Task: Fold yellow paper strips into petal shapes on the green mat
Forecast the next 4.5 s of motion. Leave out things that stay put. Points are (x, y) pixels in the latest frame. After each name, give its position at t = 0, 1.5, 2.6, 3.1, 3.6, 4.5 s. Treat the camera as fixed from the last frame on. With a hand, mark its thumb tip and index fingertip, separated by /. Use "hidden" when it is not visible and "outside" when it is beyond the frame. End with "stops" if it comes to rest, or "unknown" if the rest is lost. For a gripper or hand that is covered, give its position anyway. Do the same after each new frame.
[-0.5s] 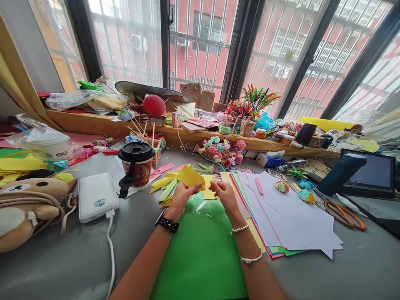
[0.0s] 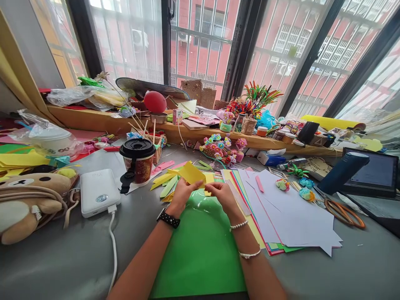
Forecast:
yellow paper piece: (192, 174) (192, 175) (196, 178) (202, 172) (204, 172) (209, 180)
left hand: (205, 181)/(199, 176) (205, 181)/(199, 177) (209, 187)/(205, 182) (207, 185)/(198, 174) (209, 190)/(201, 177) (212, 198)/(210, 181)
right hand: (205, 186)/(204, 189) (205, 184)/(205, 187) (211, 181)/(209, 184) (210, 180)/(209, 187) (210, 180)/(210, 186) (213, 180)/(212, 182)

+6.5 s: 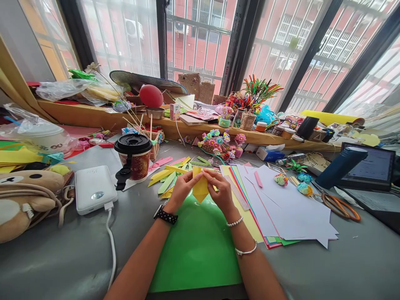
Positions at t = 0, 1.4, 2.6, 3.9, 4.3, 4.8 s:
yellow paper piece: (201, 187) (202, 193) (202, 195) (199, 198) (198, 197) (206, 169)
left hand: (203, 175)/(205, 175) (207, 183)/(206, 186) (208, 186)/(209, 188) (208, 189)/(202, 196) (208, 189)/(204, 193) (208, 183)/(208, 182)
right hand: (209, 183)/(201, 171) (207, 178)/(206, 180) (213, 173)/(209, 180) (207, 182)/(210, 192) (209, 179)/(213, 188) (217, 171)/(218, 175)

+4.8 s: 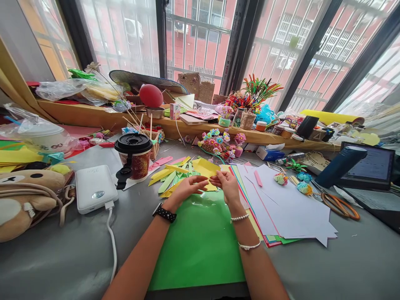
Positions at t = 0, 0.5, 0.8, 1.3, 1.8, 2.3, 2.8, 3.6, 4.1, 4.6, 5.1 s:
yellow paper piece: (206, 168) (197, 167) (201, 168) (205, 171) (205, 170) (202, 168) (202, 171) (206, 171) (209, 170) (206, 179) (205, 180)
left hand: (208, 182)/(208, 181) (200, 174)/(200, 174) (202, 178)/(201, 174) (204, 180)/(198, 166) (207, 185)/(201, 170) (206, 183)/(198, 169) (207, 186)/(200, 173) (208, 186)/(199, 176) (202, 180)/(195, 171) (199, 183)/(197, 179) (199, 176)/(200, 175)
right hand: (217, 170)/(218, 175) (214, 174)/(210, 172) (207, 183)/(203, 182) (207, 183)/(206, 183) (206, 180)/(208, 181) (206, 179)/(206, 179) (205, 181)/(206, 184) (205, 180)/(203, 184) (209, 177)/(209, 184) (215, 174)/(214, 175) (212, 179)/(210, 175)

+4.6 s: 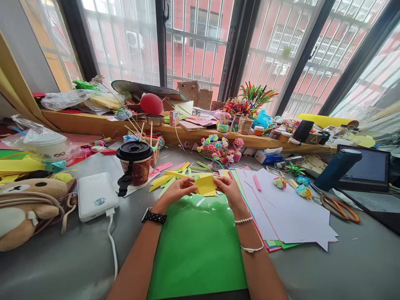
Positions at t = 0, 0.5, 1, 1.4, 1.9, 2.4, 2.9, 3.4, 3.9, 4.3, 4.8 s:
yellow paper piece: (206, 184) (204, 185) (203, 185) (201, 185) (202, 188) (202, 189) (202, 190) (202, 191) (204, 189) (203, 191) (203, 193)
left hand: (198, 188)/(196, 184) (198, 181)/(200, 181) (198, 184)/(201, 178) (197, 179)/(200, 182) (200, 185)/(201, 184) stops
right hand: (214, 180)/(213, 181) (211, 184)/(209, 180) (211, 183)/(208, 179) (210, 184)/(207, 182) (209, 185)/(205, 184) (207, 185)/(205, 186) (206, 185)/(204, 187) (206, 186)/(204, 188) (208, 184)/(207, 186) stops

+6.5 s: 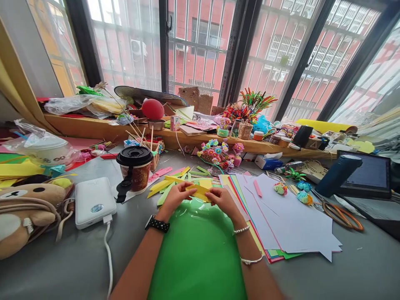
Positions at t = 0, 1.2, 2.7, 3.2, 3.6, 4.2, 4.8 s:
left hand: (199, 190)/(196, 187) (200, 189)/(201, 193) (203, 194)/(202, 195) (203, 194)/(203, 195) (201, 191)/(200, 194) stops
right hand: (205, 193)/(206, 199) (207, 191)/(204, 189) (204, 192)/(204, 193) (204, 192)/(204, 193) (205, 192)/(205, 194) stops

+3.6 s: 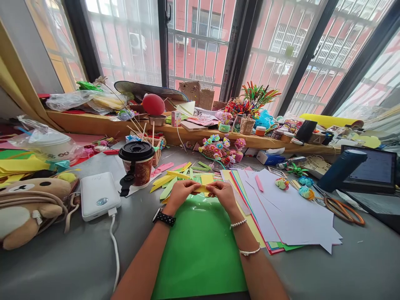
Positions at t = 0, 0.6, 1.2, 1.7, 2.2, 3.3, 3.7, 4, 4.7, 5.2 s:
left hand: (202, 186)/(201, 188) (202, 186)/(200, 186) (203, 187)/(202, 186) (202, 186)/(202, 187) (199, 182)/(199, 183) (201, 188)/(203, 184) (203, 188)/(203, 185) (202, 185)/(201, 184) (202, 187)/(201, 183) (200, 184)/(195, 179)
right hand: (206, 187)/(206, 188) (208, 185)/(208, 186) (209, 185)/(208, 185) (207, 185)/(207, 185) (210, 182)/(210, 183) (209, 184)/(207, 185) (207, 186)/(206, 184) (209, 185)/(208, 182) (208, 185)/(207, 180) (209, 184)/(210, 183)

